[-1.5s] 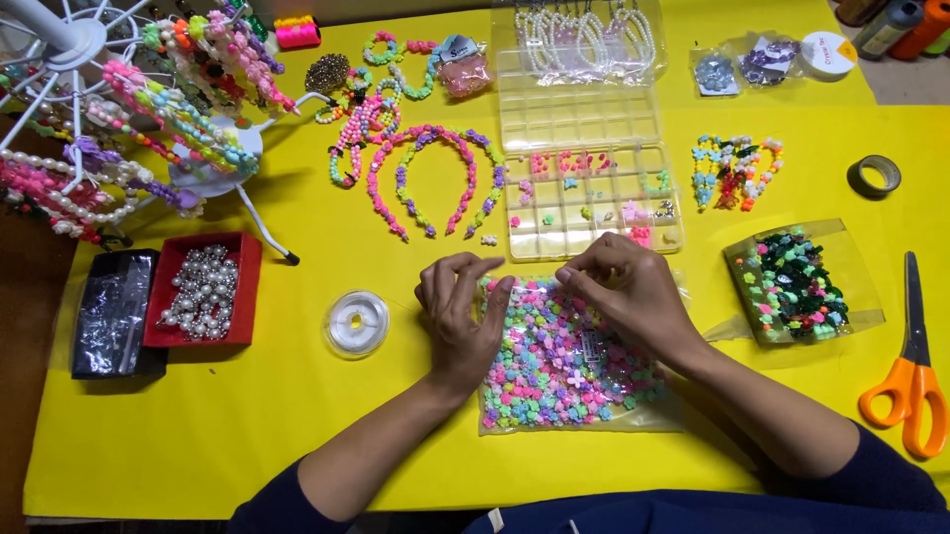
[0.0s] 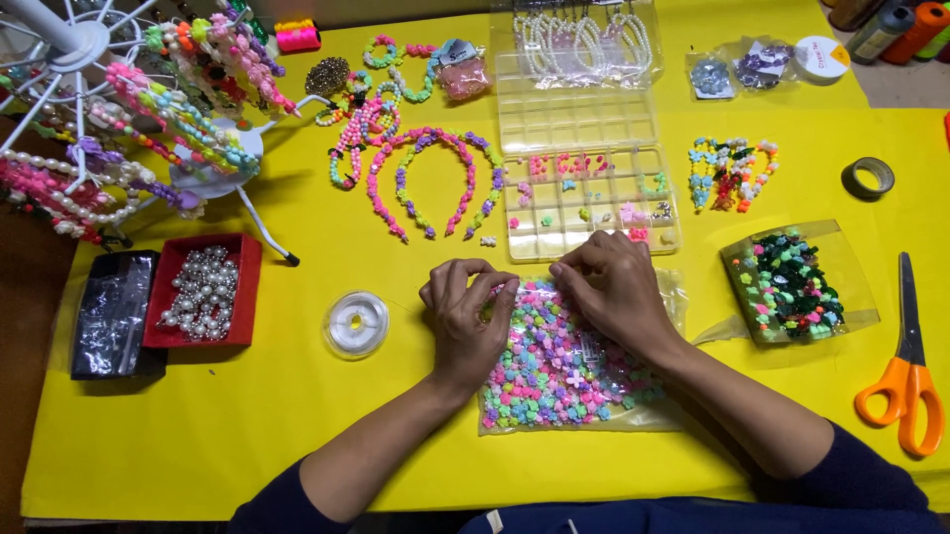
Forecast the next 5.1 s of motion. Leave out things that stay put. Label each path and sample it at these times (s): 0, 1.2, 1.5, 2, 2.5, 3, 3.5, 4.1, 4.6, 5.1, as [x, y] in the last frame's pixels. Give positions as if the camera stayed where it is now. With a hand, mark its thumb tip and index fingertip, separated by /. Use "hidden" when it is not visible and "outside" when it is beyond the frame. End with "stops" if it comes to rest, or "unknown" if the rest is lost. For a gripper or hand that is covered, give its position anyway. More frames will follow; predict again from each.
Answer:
thin beading string with colorful beads: [528, 276] [525, 286] [521, 300] [512, 290] [506, 287] [510, 286] [536, 294] [541, 297] stops
left hand: [513, 285]/[512, 283] [524, 290]/[523, 289] [532, 297]/[532, 294] [534, 298]/[529, 304] [534, 297]/[527, 302] [535, 298]/[530, 303] [551, 310]/[546, 315] [554, 315]/[549, 318] stops
right hand: [559, 268]/[561, 272] [558, 292]/[560, 297] [547, 308]/[549, 313] [563, 177]/[564, 174] [522, 164]/[518, 158] [515, 159]/[518, 157] [580, 277]/[577, 270] [579, 287]/[569, 286] [579, 286]/[566, 290] [577, 295]/[570, 287]

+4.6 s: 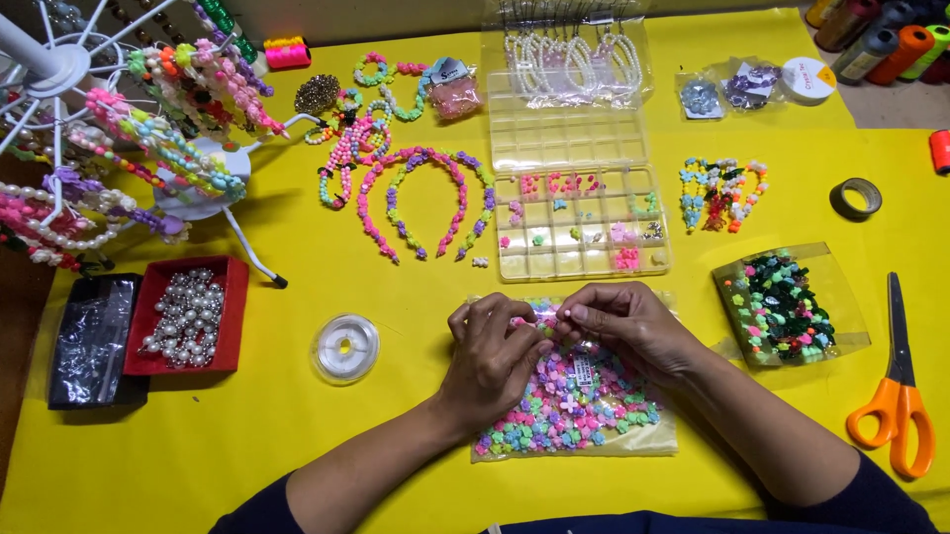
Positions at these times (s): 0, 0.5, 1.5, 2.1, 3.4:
left hand: [547, 342]/[541, 345] [548, 343]/[541, 347] [550, 343]/[544, 346] [551, 345]/[543, 349] [485, 309]/[507, 307]
right hand: [570, 311]/[557, 314] [568, 320]/[561, 312] [563, 332]/[560, 316] [564, 334]/[558, 319] [560, 305]/[556, 300]

